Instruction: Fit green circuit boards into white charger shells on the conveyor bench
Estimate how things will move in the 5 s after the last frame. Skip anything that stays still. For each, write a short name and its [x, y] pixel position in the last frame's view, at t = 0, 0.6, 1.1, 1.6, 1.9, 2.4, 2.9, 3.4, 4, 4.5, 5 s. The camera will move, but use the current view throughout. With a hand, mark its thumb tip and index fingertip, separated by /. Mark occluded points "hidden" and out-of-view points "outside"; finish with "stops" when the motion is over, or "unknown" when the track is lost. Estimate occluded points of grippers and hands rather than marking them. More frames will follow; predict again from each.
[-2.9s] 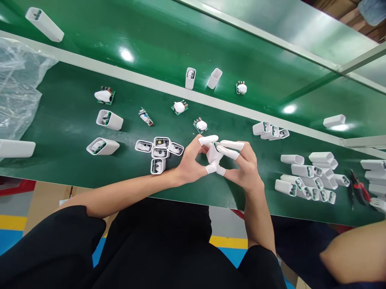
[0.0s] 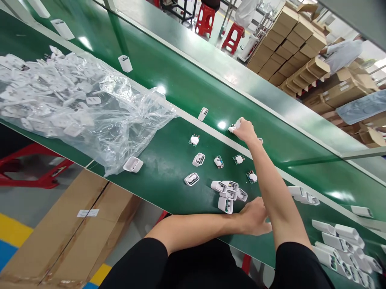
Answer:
white charger shell: [238, 124] [295, 202] [312, 217] [302, 216] [296, 216] [297, 214] [296, 215] [294, 214] [297, 220] [295, 220] [292, 217]
green circuit board: [232, 129] [272, 189] [285, 199] [280, 201] [304, 199] [292, 195] [295, 201] [323, 226] [338, 239] [339, 240] [300, 221]
left hand: [273, 229]/[281, 218] [279, 224]/[269, 200] [282, 215]/[266, 197] [284, 218]/[267, 197] [286, 221]/[268, 204] [283, 214]/[270, 197] [281, 209]/[271, 200] [274, 213]/[272, 198] [279, 224]/[278, 206] [278, 222]/[276, 206] [277, 221]/[272, 202]
right hand: [231, 131]/[236, 127] [272, 190]/[274, 189] [277, 200]/[278, 198] [276, 201]/[277, 196] [305, 199]/[301, 190] [281, 198]/[282, 182] [303, 193]/[279, 191] [307, 230]/[310, 212] [293, 242]/[318, 227] [294, 240]/[317, 227] [276, 233]/[299, 213]

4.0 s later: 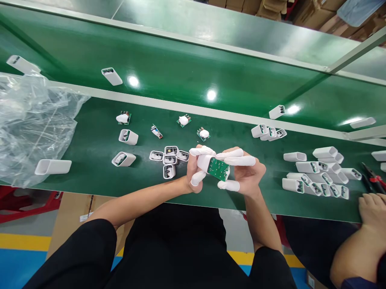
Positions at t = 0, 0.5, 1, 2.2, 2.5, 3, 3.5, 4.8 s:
white charger shell: [204, 163] [205, 163] [208, 161] [216, 155] [216, 156] [226, 158] [180, 88] [140, 85]
left hand: [203, 173]/[209, 155] [202, 172]/[208, 155] [207, 170]/[208, 153] [218, 156]/[213, 154] [221, 161]/[213, 157] [231, 166]/[220, 151] [187, 101]/[175, 86] [230, 134]/[239, 132]
right hand: [213, 186]/[228, 162] [213, 184]/[227, 162] [205, 182]/[219, 154] [220, 146]/[214, 148] [219, 151]/[216, 151] [231, 156]/[224, 149] [232, 139]/[219, 137] [209, 143]/[205, 140]

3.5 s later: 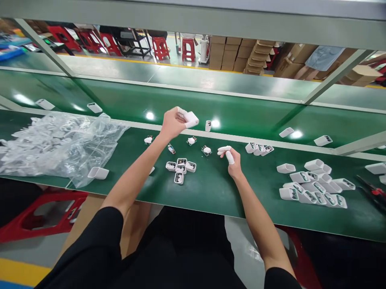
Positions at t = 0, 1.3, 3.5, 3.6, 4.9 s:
white charger shell: [191, 120] [168, 119] hidden hidden hidden
green circuit board: [206, 150] hidden [216, 155] [219, 155] [201, 137]
left hand: [195, 126]/[187, 119] [226, 148]/[232, 146] unknown
right hand: [226, 151]/[218, 151] [212, 159]/[208, 156] [212, 156]/[213, 149] [216, 154]/[218, 147] [202, 153]/[202, 122]

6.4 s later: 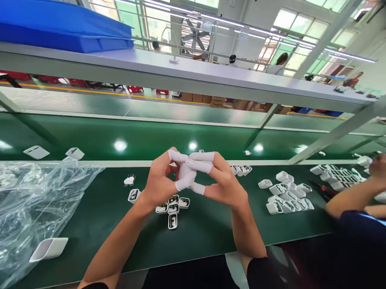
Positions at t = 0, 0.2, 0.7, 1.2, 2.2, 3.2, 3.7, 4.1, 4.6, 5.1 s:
white charger shell: [186, 173] [186, 171] [213, 150] [208, 155] [116, 182] stops
white charger shell: [265, 184] [265, 184] [265, 184] [265, 184] [265, 184] [265, 184] [265, 185] outside outside outside
green circuit board: [247, 153] [247, 153] [247, 153] [247, 153] [219, 153] [280, 159] [287, 156] [318, 161] [221, 260] outside
left hand: [194, 176]/[188, 165] [195, 172]/[185, 164] [174, 143]/[164, 133] [193, 156]/[184, 143] [193, 158]/[187, 147] [253, 194]/[252, 187] [264, 189]/[264, 189] outside outside outside
right hand: [191, 179]/[185, 161] [191, 176]/[185, 160] [206, 151]/[211, 144] [210, 155]/[211, 152] [219, 156]/[224, 151] [213, 152]/[213, 148] [213, 152]/[213, 149] [215, 149]/[216, 148] [223, 248]/[219, 221] outside

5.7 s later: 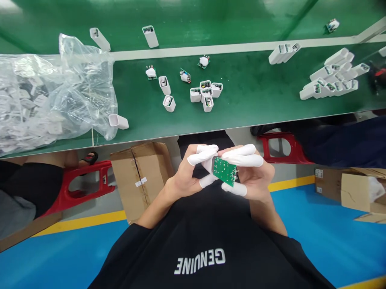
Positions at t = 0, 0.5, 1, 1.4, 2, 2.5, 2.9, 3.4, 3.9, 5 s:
white charger shell: [209, 163] [217, 163] [219, 156] [221, 144] [232, 121] [247, 114] [238, 113] [232, 121] [213, 129] outside
green circuit board: [224, 170] [231, 169] [233, 160] [233, 148] [229, 128] hidden hidden hidden hidden hidden
green circuit board: [332, 26] [332, 26] [332, 26] [332, 26] [332, 26] [332, 26] [332, 26] [332, 26] [332, 26] [237, 42]
left hand: [217, 178]/[213, 152] [222, 176]/[221, 152] [226, 172]/[222, 145] [226, 162]/[222, 135] [236, 142]/[224, 114] [248, 135]/[235, 120] [241, 124]/[227, 125] [241, 132]/[223, 131] [224, 140]/[210, 136] unknown
right hand: [219, 186]/[233, 161] [225, 182]/[240, 159] [227, 175]/[242, 149] [227, 162]/[239, 135] [233, 146]/[242, 109] [249, 128]/[240, 111] [239, 111]/[232, 117] [232, 121]/[229, 123] [216, 134]/[215, 128] [229, 29]/[234, 16]

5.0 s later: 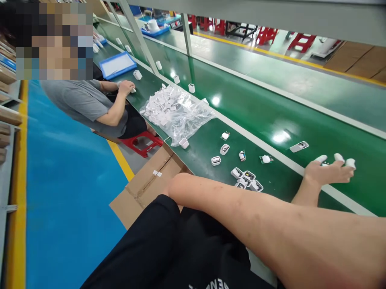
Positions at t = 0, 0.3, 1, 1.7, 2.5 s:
green circuit board: [326, 164] [319, 161] [323, 156] [334, 158] [338, 156]
right hand: [314, 157]/[326, 154] [312, 156]/[317, 158] [312, 149]/[318, 147] [314, 146]/[315, 146] [312, 146]/[318, 145]

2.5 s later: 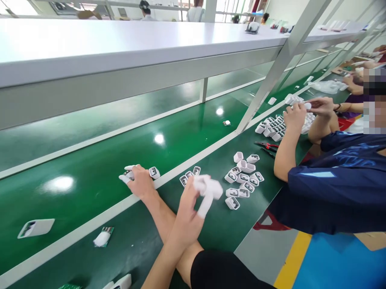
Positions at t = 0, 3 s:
white charger shell: [209, 188] [212, 168]
left hand: [210, 193]/[210, 193] [221, 171]/[208, 160]

